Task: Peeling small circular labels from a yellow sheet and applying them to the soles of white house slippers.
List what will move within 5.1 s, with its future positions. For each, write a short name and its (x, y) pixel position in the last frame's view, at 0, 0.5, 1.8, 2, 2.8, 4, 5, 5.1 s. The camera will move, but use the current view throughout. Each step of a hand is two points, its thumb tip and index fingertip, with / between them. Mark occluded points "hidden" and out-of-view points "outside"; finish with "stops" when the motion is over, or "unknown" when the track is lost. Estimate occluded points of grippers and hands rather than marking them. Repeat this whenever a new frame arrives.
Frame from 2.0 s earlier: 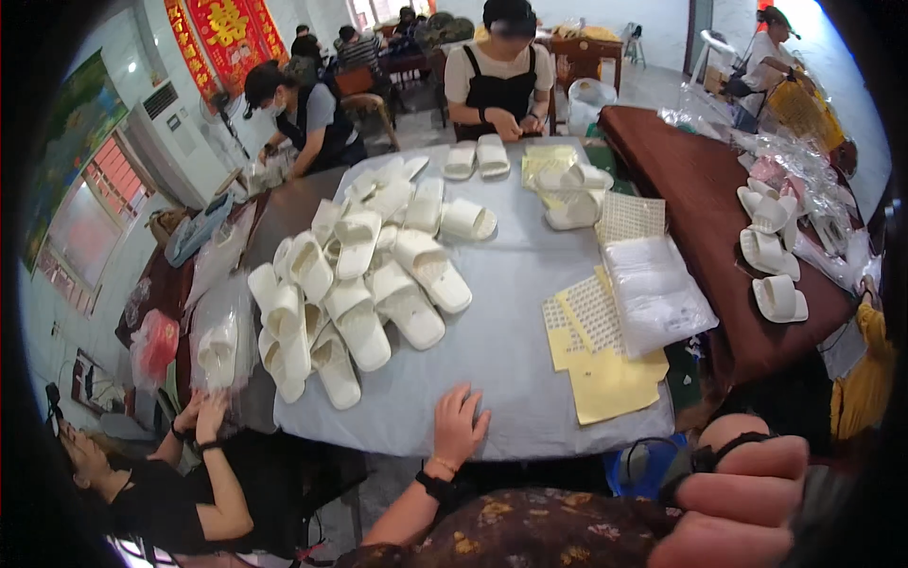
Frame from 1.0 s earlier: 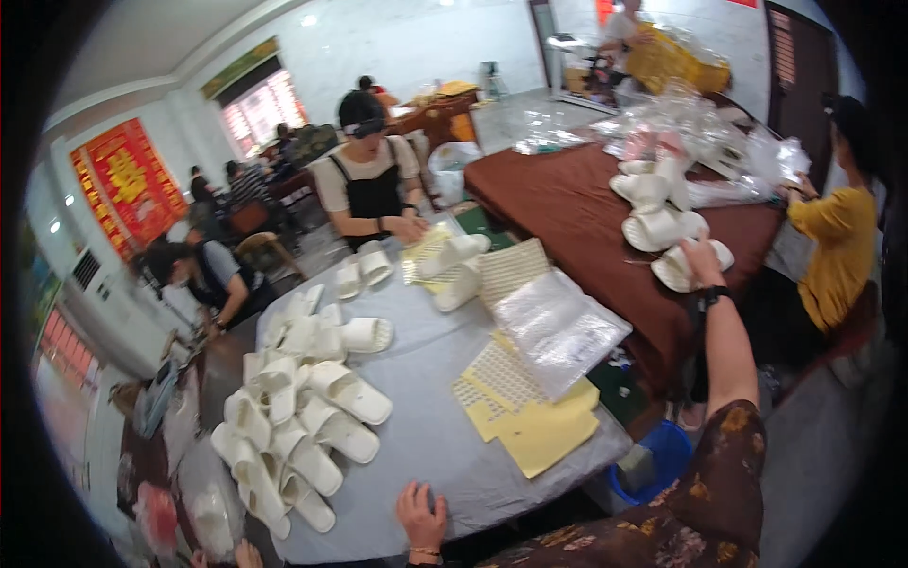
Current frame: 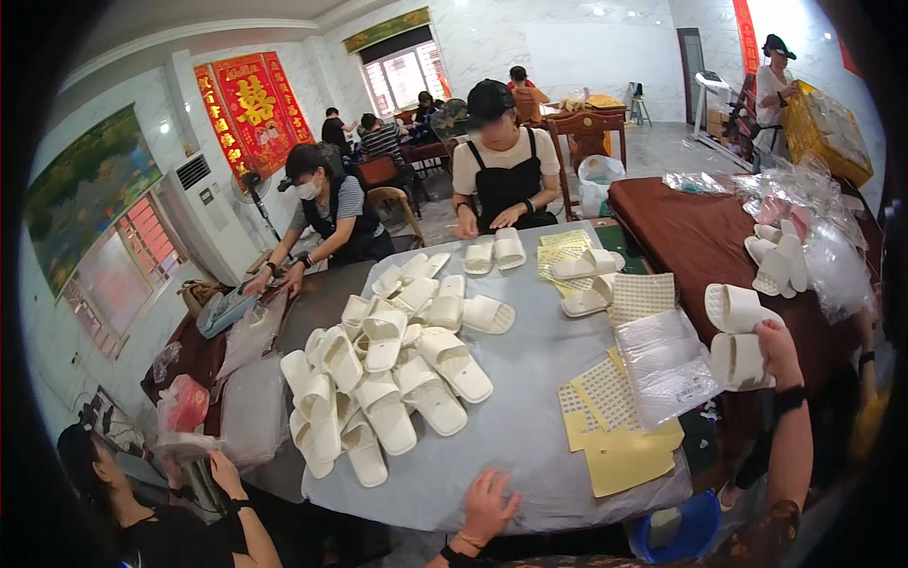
white slipper: (741, 361) (537, 460) (490, 485) stops
white slipper: (741, 308) (563, 406) (532, 454) stops
stack of clear plastic bags: (837, 267) (837, 267) (671, 409) (671, 403) (321, 384) (239, 416) (270, 416) (270, 416)
left hand: (519, 494)/(509, 475) (516, 491)/(496, 458) (487, 481)/(479, 459) (490, 483)/(483, 459) (405, 464)/(409, 439) (258, 441)/(264, 432) (276, 447)/(291, 443) (320, 456)/(328, 450)
right hand: (757, 328)/(754, 326) (562, 453)/(562, 427) (724, 409)/(725, 413) (719, 393)/(713, 383) (411, 472)/(393, 451) (588, 450)/(577, 444) (638, 459)/(635, 451) (633, 462)/(631, 455)

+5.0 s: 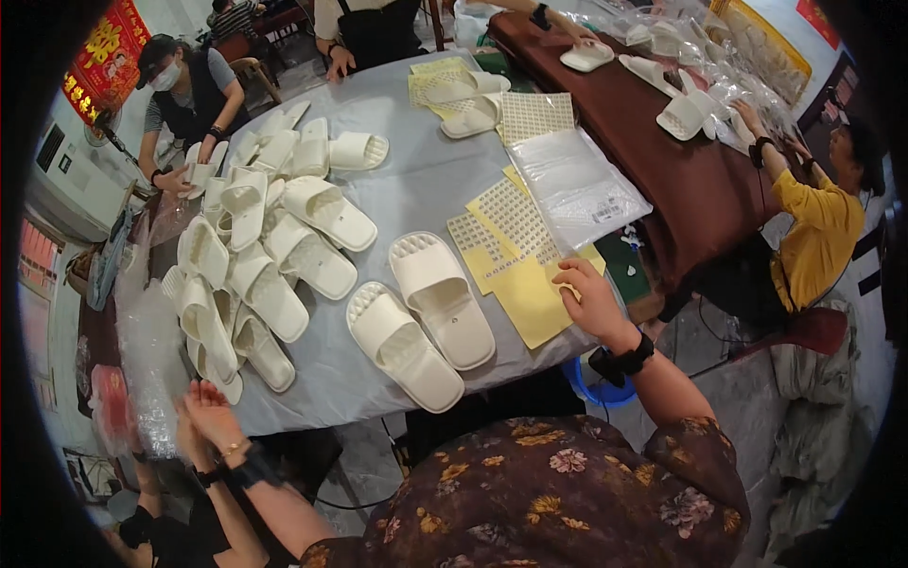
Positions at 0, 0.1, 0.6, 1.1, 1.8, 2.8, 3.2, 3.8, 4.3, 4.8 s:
white slipper: (404, 345) (404, 345) (392, 337) (390, 335) (390, 333) (396, 339) (390, 328) (308, 298) (383, 299) (411, 291)
white slipper: (441, 300) (441, 300) (436, 293) (436, 293) (439, 292) (441, 300) (440, 298) (315, 293) (296, 336) (342, 336)
left hand: (186, 391)/(197, 378) (223, 379)/(229, 368) (454, 360)/(450, 340) (461, 361)/(454, 337) (465, 360)/(457, 337) (442, 356)/(431, 338) (455, 319)/(416, 298) (301, 322)/(302, 291) (325, 378)/(343, 348) (337, 362)/(360, 334)
right hand: (564, 290)/(559, 281) (559, 295)/(555, 286) (469, 318)/(464, 312) (460, 317)/(462, 315) (464, 310)/(466, 306) (492, 302)/(493, 296) (502, 298)/(503, 294) (500, 301)/(501, 295) (498, 303)/(499, 297) (453, 366)/(440, 351)

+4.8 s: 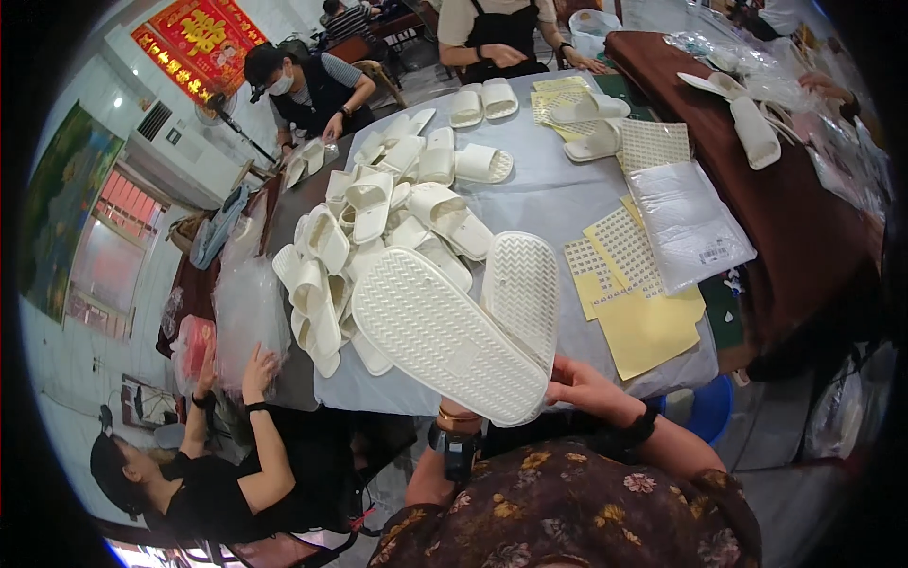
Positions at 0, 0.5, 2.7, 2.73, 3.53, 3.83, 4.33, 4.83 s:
white slipper: (521, 305) (550, 299) (343, 222) stops
white slipper: (447, 337) (466, 347) (343, 214) stops
nested pair of white slippers: hidden hidden (751, 133) (751, 133) (751, 133) (751, 133) (766, 153) (747, 132)
small white slipper: hidden hidden (785, 119) (785, 119) (785, 119) (785, 119) (785, 119) (729, 241)
left hand: (437, 359)/(465, 338) (465, 349)/(504, 328) (430, 310)/(422, 286) (444, 320)/(436, 295) (549, 380)/(541, 356) (553, 378)/(543, 357) (555, 380)/(547, 358) (540, 359)/(535, 336)
right hand: (545, 383)/(536, 367) (582, 347)/(571, 322) (711, 274)/(714, 266) (712, 277)/(715, 269) (747, 192)/(750, 186) (754, 168)/(758, 161) (779, 186)/(779, 183) (812, 185)/(808, 172)

